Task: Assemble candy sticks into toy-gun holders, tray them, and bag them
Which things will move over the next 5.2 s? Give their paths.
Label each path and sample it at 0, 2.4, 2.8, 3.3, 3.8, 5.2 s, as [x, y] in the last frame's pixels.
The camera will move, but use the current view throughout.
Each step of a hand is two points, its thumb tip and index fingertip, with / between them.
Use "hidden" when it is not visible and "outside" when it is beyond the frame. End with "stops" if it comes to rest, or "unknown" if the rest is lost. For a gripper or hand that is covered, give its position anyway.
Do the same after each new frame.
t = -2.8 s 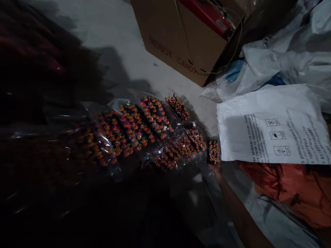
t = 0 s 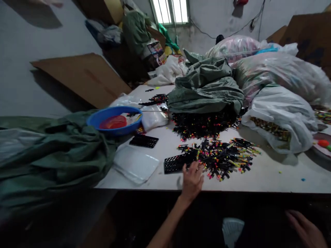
black perforated plastic tray: [180, 163] [236, 174] [223, 175] [226, 176] hidden hidden
left hand: [202, 175]/[205, 165] [229, 179]/[246, 178] [223, 184]/[236, 177] [226, 189]/[237, 178] [304, 198]/outside outside
right hand: [282, 210]/[278, 205] [255, 204]/[254, 200] [257, 205]/[256, 200] [256, 204]/[256, 200] [269, 209]/[268, 207] unknown

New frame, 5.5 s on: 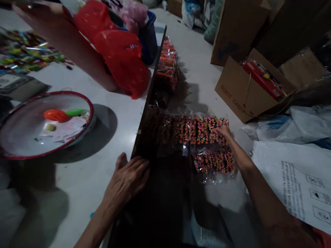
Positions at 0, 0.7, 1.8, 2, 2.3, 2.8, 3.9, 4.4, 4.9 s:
clear bag of trayed candy toy guns: [201, 130] [201, 130] [201, 130] [201, 130] [196, 132] [195, 133] [149, 164] hidden hidden
clear bag of trayed candy toy guns: [220, 131] [226, 136] [229, 182] [229, 189] stops
right hand: [216, 129]/[221, 130] [232, 134]/[230, 137] unknown

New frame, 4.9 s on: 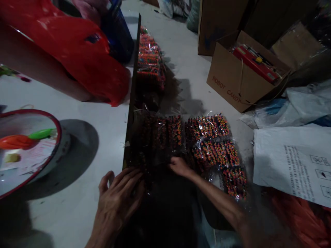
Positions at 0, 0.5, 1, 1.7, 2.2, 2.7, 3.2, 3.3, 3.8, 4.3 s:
clear bag of trayed candy toy guns: [176, 132] [172, 130] [171, 131] [205, 168] [215, 172] [213, 172] [213, 174] [213, 173] [213, 173] [216, 165]
right hand: [170, 165]/[170, 166] [161, 129]/[171, 127] [167, 131]/[165, 131] [213, 160]/[216, 166] [222, 170]/[222, 174] [219, 168]/[221, 173] [219, 168]/[221, 173] [220, 168]/[221, 173] [219, 167]/[220, 173] [223, 160]/[224, 165]

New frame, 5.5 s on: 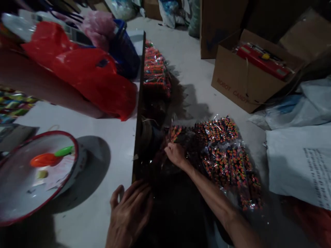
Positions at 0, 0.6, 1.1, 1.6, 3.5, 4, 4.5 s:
clear bag of trayed candy toy guns: [175, 141] [166, 142] [177, 143] [184, 143] stops
right hand: [168, 148]/[169, 153] [163, 146]/[164, 150] [174, 150]/[178, 147] [221, 164]/[226, 166] unknown

